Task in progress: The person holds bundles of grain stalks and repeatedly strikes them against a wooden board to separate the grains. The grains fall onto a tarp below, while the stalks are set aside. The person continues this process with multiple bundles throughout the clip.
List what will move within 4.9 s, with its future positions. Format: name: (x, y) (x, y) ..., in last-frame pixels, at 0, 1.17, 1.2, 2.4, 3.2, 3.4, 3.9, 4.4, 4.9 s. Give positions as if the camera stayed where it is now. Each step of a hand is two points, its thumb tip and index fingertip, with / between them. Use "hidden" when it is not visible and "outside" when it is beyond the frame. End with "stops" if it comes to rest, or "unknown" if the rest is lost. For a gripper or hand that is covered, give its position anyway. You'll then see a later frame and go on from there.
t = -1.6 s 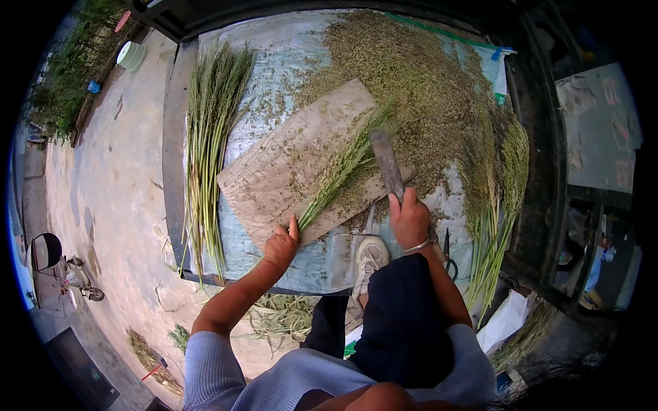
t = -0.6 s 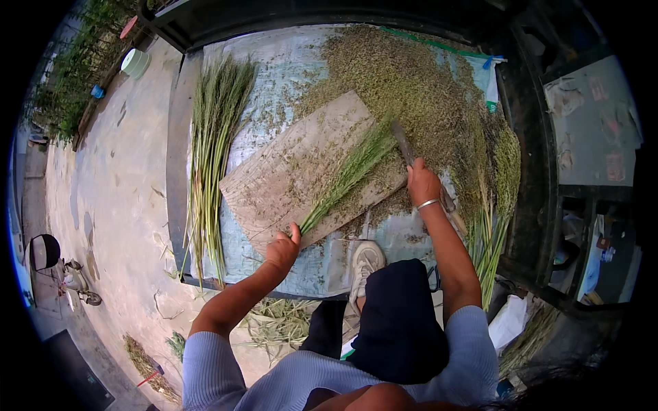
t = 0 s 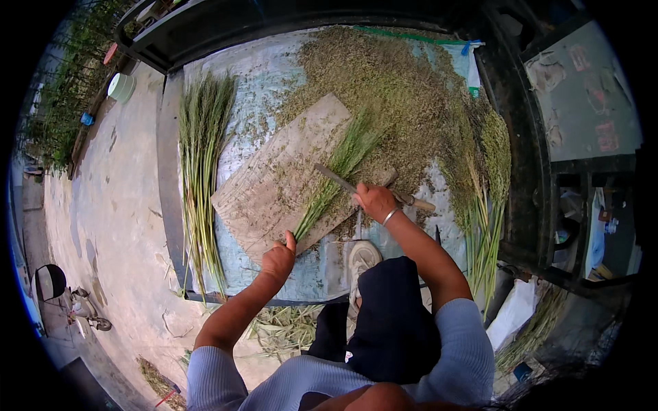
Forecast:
metal cleaver with wooden handle: (341, 182) (351, 194) (340, 200) (328, 221) (351, 199) (349, 201) (328, 215) (333, 172) (375, 141)
bundle of green grain stalks: (331, 183) (331, 191) (331, 190) (323, 192) (318, 192) (320, 195) (322, 201) (322, 195) (326, 197)
left hand: (285, 251)/(286, 231) (302, 244)/(300, 249) (302, 242)/(300, 248) (292, 243)/(293, 262) (300, 246)/(304, 252) (297, 244)/(303, 254) (308, 251)/(305, 255) (309, 248)/(309, 255) (301, 246)/(312, 253)
right hand: (356, 197)/(365, 193) (360, 219)/(372, 218) (353, 222)/(365, 220) (340, 221)/(351, 216) (360, 218)/(372, 213) (361, 219)/(373, 215) (346, 230)/(357, 227) (353, 188)/(363, 184) (385, 164)/(395, 162)

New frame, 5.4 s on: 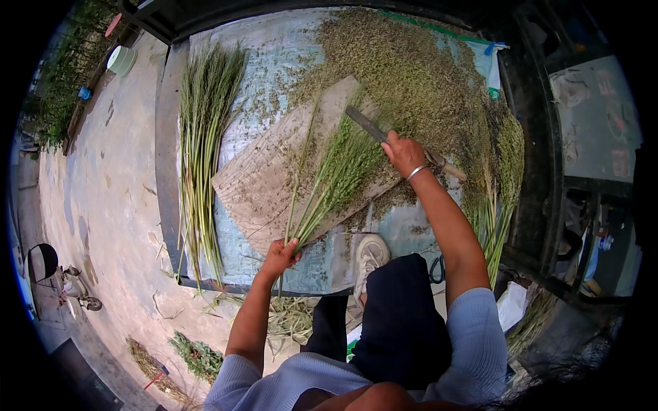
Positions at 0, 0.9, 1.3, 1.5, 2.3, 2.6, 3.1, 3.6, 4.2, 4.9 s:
metal cleaver with wooden handle: (370, 127) (339, 204) (370, 160) (373, 158) (390, 182) (337, 195) (352, 199) (357, 199) (387, 119) (324, 186)
bundle of green grain stalks: (329, 187) (321, 202) (317, 202) (314, 201) (319, 180) (320, 176) (312, 180) (308, 169) (316, 165) (315, 162)
left hand: (298, 240)/(300, 252) (303, 262)/(305, 274) (298, 258)/(299, 267) (297, 259)/(298, 267) (285, 247)/(294, 219) (288, 246)/(297, 219) (298, 246)/(291, 229) (292, 235)/(297, 212) (295, 228)/(298, 204) (291, 227)/(293, 203)
right hand: (382, 146)/(393, 143) (357, 218)/(371, 215) (383, 176)/(393, 171) (384, 175)/(395, 170) (392, 207)/(403, 205) (355, 216)/(368, 212) (363, 220)/(376, 215) (368, 222)/(379, 215) (388, 146)/(400, 147) (351, 185)/(362, 182)

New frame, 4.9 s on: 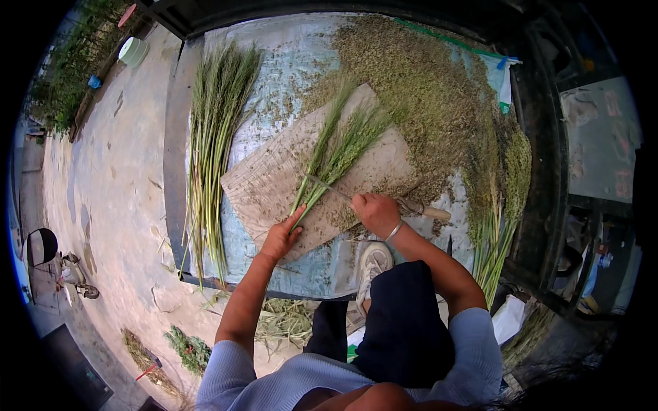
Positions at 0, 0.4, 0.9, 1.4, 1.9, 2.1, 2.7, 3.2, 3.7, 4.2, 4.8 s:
metal cleaver with wooden handle: (335, 191) (377, 159) (375, 152) (390, 162) (404, 134) (364, 160) (422, 130) (424, 169) (414, 177) (405, 182) (372, 180)
bundle of green grain stalks: (328, 166) (334, 169) (337, 172) (339, 171) (340, 173) (339, 176) (307, 197) (329, 180) (330, 182) stops
left hand: (300, 230)/(304, 206) (297, 234)/(311, 211) (294, 234)/(312, 214) (295, 234)/(314, 213) (293, 234)/(315, 216) (294, 235)/(315, 217) (261, 278)/(280, 256) (311, 249)/(315, 243) (307, 229)/(307, 220) (319, 233)/(321, 230) (321, 233)/(320, 239)
right hand: (362, 192)/(373, 190) (387, 182)/(398, 181) (388, 180)/(400, 180) (395, 187)/(407, 186) (410, 156)/(421, 156) (376, 178)/(386, 174) (423, 148)/(433, 148) (422, 189)/(431, 192) (416, 201)/(425, 198) (407, 204)/(418, 200) (383, 204)/(393, 201)

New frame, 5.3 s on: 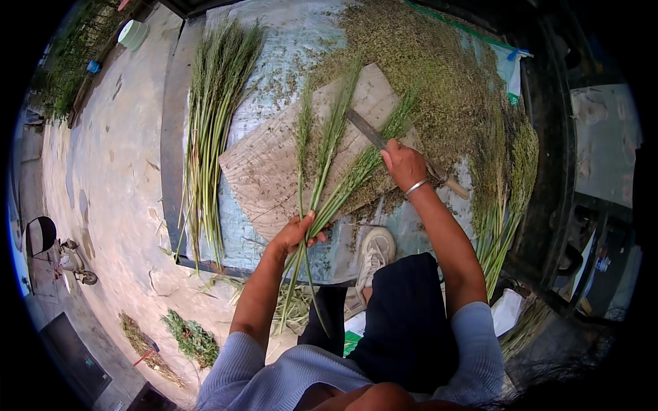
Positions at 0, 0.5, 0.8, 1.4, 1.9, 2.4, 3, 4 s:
metal cleaver with wooden handle: (369, 132) (386, 139) (407, 122) (419, 119) (398, 135) (373, 155) (357, 150) (400, 205)
bundle of green grain stalks: (329, 175) (329, 176) (331, 178) (339, 173) (343, 173) (340, 181) (343, 184) (213, 108)
left hand: (313, 212)/(325, 226) (315, 218)/(319, 227) (317, 225)/(313, 231) (302, 223)/(294, 215) (294, 223)/(292, 207) (308, 228)/(299, 220) (314, 220)/(313, 236) (205, 146)/(194, 137)
right hand: (379, 158)/(390, 157) (392, 170)/(404, 170) (410, 148)/(421, 149) (421, 145)/(432, 148) (402, 164)/(413, 164) (381, 182)/(393, 182) (370, 171)/(380, 168) (405, 227)/(412, 226)

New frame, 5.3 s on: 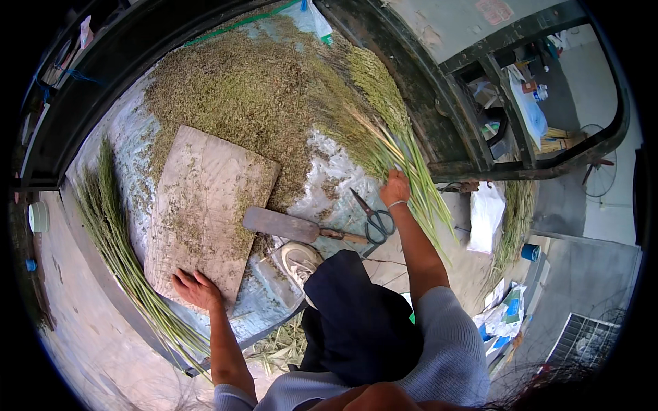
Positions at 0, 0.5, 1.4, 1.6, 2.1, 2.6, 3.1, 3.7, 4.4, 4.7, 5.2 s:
bundle of green and tan seed-heavy stalks: (382, 144) (385, 150) (385, 140) (392, 134) (371, 134) (279, 168) (268, 171) (275, 171) (275, 168) (263, 168) (263, 169)
left hand: (194, 271)/(177, 270) (193, 271)/(175, 271) (194, 271)/(176, 271) (193, 272)/(176, 271) (195, 271)/(177, 270) (208, 265)/(194, 262) (270, 181)/(275, 181) (284, 192)/(288, 193) stops
right hand: (386, 183)/(390, 173) (394, 183)/(397, 170) (391, 168)/(394, 161) (403, 164)/(405, 155) (369, 161)/(374, 162) (293, 187)/(291, 196) (291, 203)/(286, 197) (298, 192)/(296, 190) (295, 174)/(293, 170) (271, 176)/(274, 171) (284, 183)/(284, 180)

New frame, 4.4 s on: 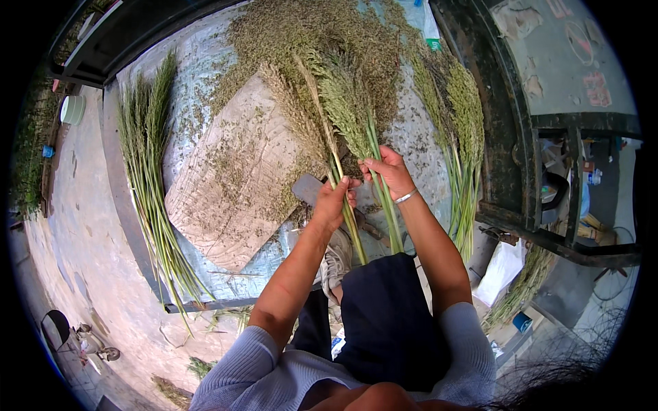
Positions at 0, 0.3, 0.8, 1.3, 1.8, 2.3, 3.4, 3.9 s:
bundle of green and tan seed-heavy stalks: (347, 146) (334, 142) (333, 142) (332, 148) (333, 147) (335, 147) (344, 149) (315, 96)
left hand: (346, 178)/(351, 179) (346, 177)/(352, 178) (347, 177)/(351, 176) (346, 176)/(357, 175) (352, 177)/(359, 175) (353, 172)/(354, 181) (367, 176)/(368, 180) (336, 112)/(341, 136)
right hand: (367, 160)/(365, 156) (339, 152)/(344, 148) (349, 165)/(351, 161) (355, 192)/(360, 195) (358, 199)/(362, 195) (455, 192)/(462, 194) (366, 208)/(373, 207) (351, 256)/(359, 211)

